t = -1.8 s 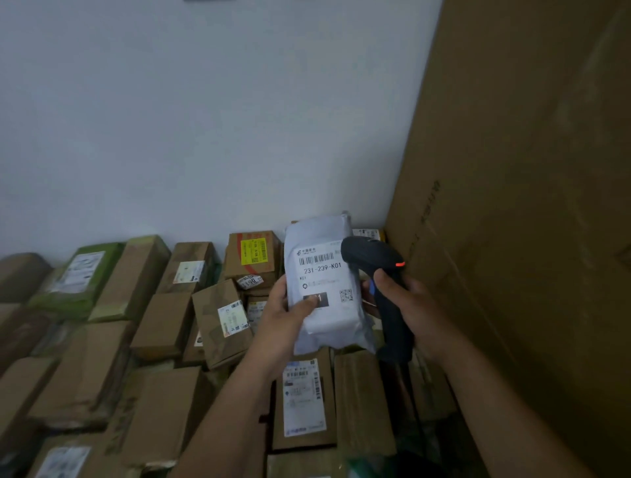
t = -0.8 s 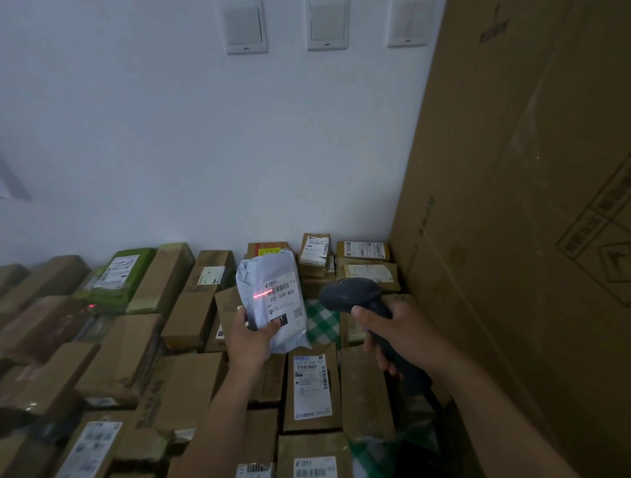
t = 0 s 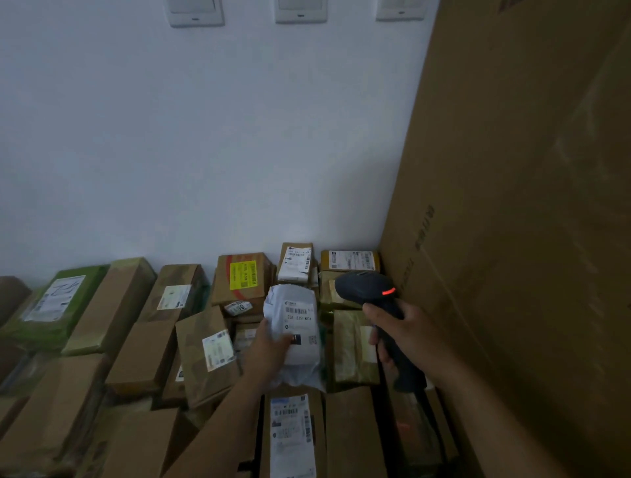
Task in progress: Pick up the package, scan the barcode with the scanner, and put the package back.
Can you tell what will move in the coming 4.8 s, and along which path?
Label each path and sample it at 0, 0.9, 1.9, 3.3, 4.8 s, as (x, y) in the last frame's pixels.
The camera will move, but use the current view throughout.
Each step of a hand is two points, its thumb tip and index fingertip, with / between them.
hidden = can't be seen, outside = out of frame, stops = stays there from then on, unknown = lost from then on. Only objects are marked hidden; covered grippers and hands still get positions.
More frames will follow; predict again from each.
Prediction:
black handheld barcode scanner: (380, 306) (353, 310) (350, 310) (363, 424) (358, 457)
small brown box with pale square sticker: (208, 354) (208, 354) (248, 332) (302, 340) (302, 340)
flat brown box with long white label: (293, 435) (293, 435) (293, 435) (296, 451) (265, 416)
left hand: (290, 333)/(275, 320) (287, 338)/(283, 316) (280, 363)/(237, 335) (293, 413)/(281, 377) (244, 378)/(228, 355)
right hand: (363, 306)/(371, 326) (337, 311)/(347, 328) (335, 313)/(346, 329) (345, 436)/(352, 433) (340, 470)/(350, 477)

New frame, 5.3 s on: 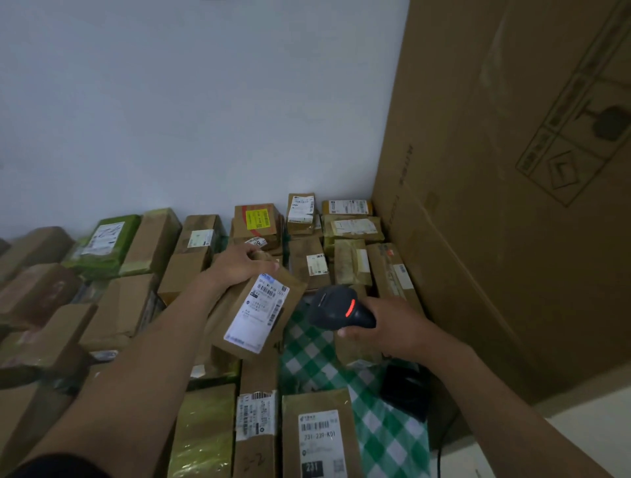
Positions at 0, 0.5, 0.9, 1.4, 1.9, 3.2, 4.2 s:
black handheld barcode scanner: (350, 313) (349, 325) (378, 295) (371, 315) (365, 309) (369, 362) (407, 416)
flat brown box with long white label: (256, 311) (261, 317) (301, 326) (311, 324) (307, 328) stops
taped brown box with 231 label: (320, 441) (320, 441) (320, 441) (320, 441) (320, 441) (326, 464) (336, 427)
left hand: (279, 265)/(264, 253) (283, 268)/(269, 255) (293, 280)/(281, 287) (312, 293)/(301, 280) (326, 314)/(303, 292) (323, 379)/(313, 353) (326, 469)/(292, 409)
right hand: (336, 331)/(343, 316) (337, 344)/(345, 325) (365, 306)/(372, 306) (359, 324)/(367, 322) (353, 317)/(359, 317) (354, 370)/(367, 377) (394, 416)/(389, 411)

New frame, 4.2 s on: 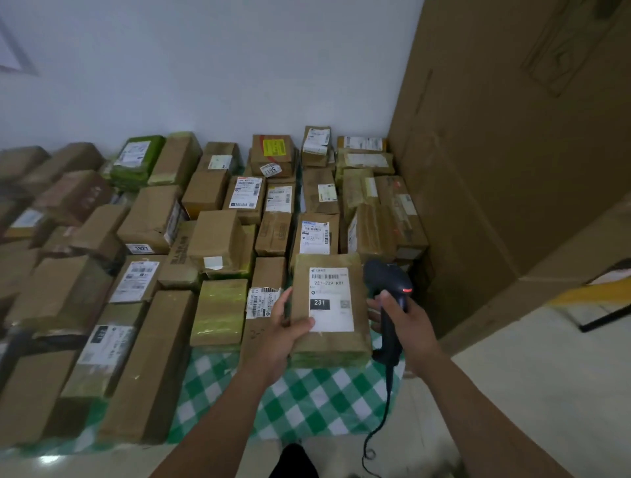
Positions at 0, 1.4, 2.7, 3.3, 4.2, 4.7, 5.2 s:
black handheld barcode scanner: (390, 296) (396, 273) (342, 292) (304, 295) (260, 313) (302, 284) (332, 280)
taped brown box with 231 label: (330, 309) (298, 287) (330, 319) stops
long narrow box marked 2-2: (263, 303) (263, 303) (264, 303) (230, 300) (197, 296) (241, 298) (263, 307)
left hand: (319, 327)/(295, 289) (296, 316)/(252, 268) (287, 349)/(243, 338) (221, 373)/(182, 344) (171, 370)/(128, 329) (237, 363)/(187, 325) (279, 351)/(250, 326)
right hand: (379, 293)/(376, 292) (380, 271)/(384, 290) (326, 299)/(339, 309) (288, 305)/(298, 308) (244, 326)/(271, 337) (285, 293)/(304, 312) (319, 288)/(324, 290)

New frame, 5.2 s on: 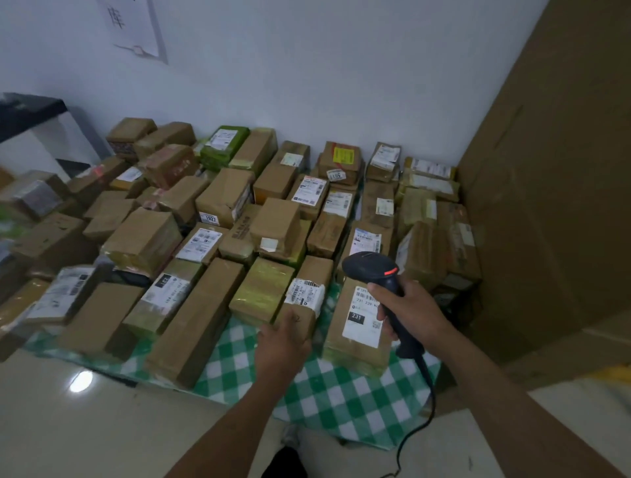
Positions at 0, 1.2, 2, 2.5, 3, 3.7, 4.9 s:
black handheld barcode scanner: (382, 281) (393, 211) (420, 181) (420, 187) (409, 181) (396, 173) (396, 191)
small taped brown box with large white label: (326, 234) (331, 197) (378, 167) (328, 175) (326, 177) (343, 170) (333, 223)
left hand: (311, 339)/(290, 308) (339, 226)/(322, 202) (363, 177)/(367, 186) (339, 208)/(303, 170) (336, 211)/(301, 169) (358, 200)/(315, 164) (344, 244)/(331, 217)
right hand: (367, 285)/(372, 289) (379, 214)/(383, 226) (404, 180)/(398, 189) (405, 184)/(406, 200) (397, 176)/(398, 196) (382, 170)/(380, 171) (385, 192)/(388, 201)

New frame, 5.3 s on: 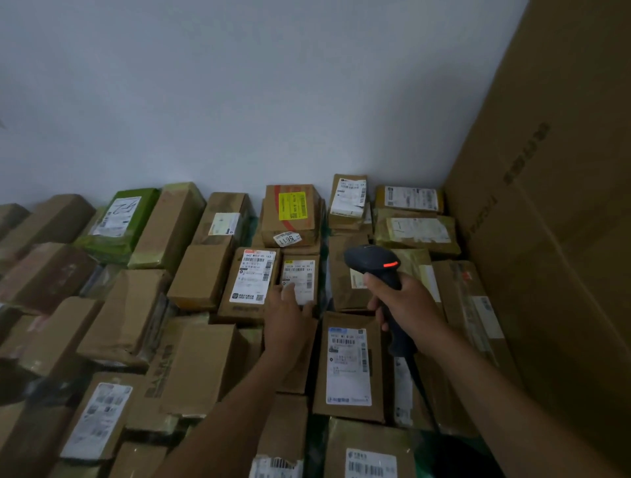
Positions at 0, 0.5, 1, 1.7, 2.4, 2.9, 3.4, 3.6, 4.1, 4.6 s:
black handheld barcode scanner: (383, 276) (385, 266) (400, 283) (405, 385) (359, 433) (356, 386) (397, 267) (388, 255) (380, 256) (363, 267)
small box with yellow-cornered white label: (299, 280) (302, 276) (332, 267) (267, 318) (231, 331) (241, 311) (300, 274) (303, 267) (306, 279) (298, 280)
left hand: (307, 299)/(289, 279) (324, 296)/(284, 266) (362, 305)/(302, 257) (249, 344)/(233, 287) (207, 346)/(198, 290) (216, 322)/(208, 275) (292, 278)/(276, 264) (300, 270)/(290, 267) (303, 288)/(287, 271) (310, 299)/(302, 277)
right hand: (365, 275)/(367, 287) (368, 261)/(368, 276) (387, 277)/(375, 283) (379, 391)/(391, 412) (342, 459)/(349, 453) (338, 415)/(347, 397) (377, 264)/(384, 292) (371, 251)/(374, 274) (365, 251)/(368, 272) (347, 266)/(353, 282)

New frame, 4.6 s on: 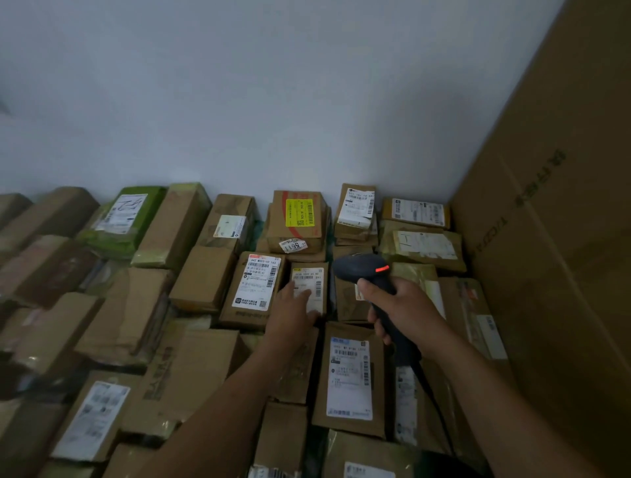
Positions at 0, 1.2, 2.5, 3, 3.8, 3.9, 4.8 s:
black handheld barcode scanner: (374, 282) (296, 431) (266, 460) (306, 401) (339, 362) (325, 364) (301, 386)
brown box with scribbled blue-edged label: (201, 375) (257, 368) (208, 328) (237, 325) (315, 343) (309, 350) (309, 350)
yellow-taped box marked 3-3: (235, 377) (235, 377) (235, 377) (235, 377) (235, 377) (230, 375) (202, 343)
left hand: (314, 308)/(306, 286) (182, 423)/(209, 400) (185, 397)/(162, 358) (215, 369)/(205, 345) (272, 356)/(274, 353) (242, 365)/(237, 348) (205, 386)/(150, 341)
right hand: (358, 280)/(362, 296) (278, 425)/(270, 412) (242, 477)/outside (284, 409)/(296, 432) (317, 360)/(321, 387) (303, 364)/(307, 381) (276, 395)/(281, 397)

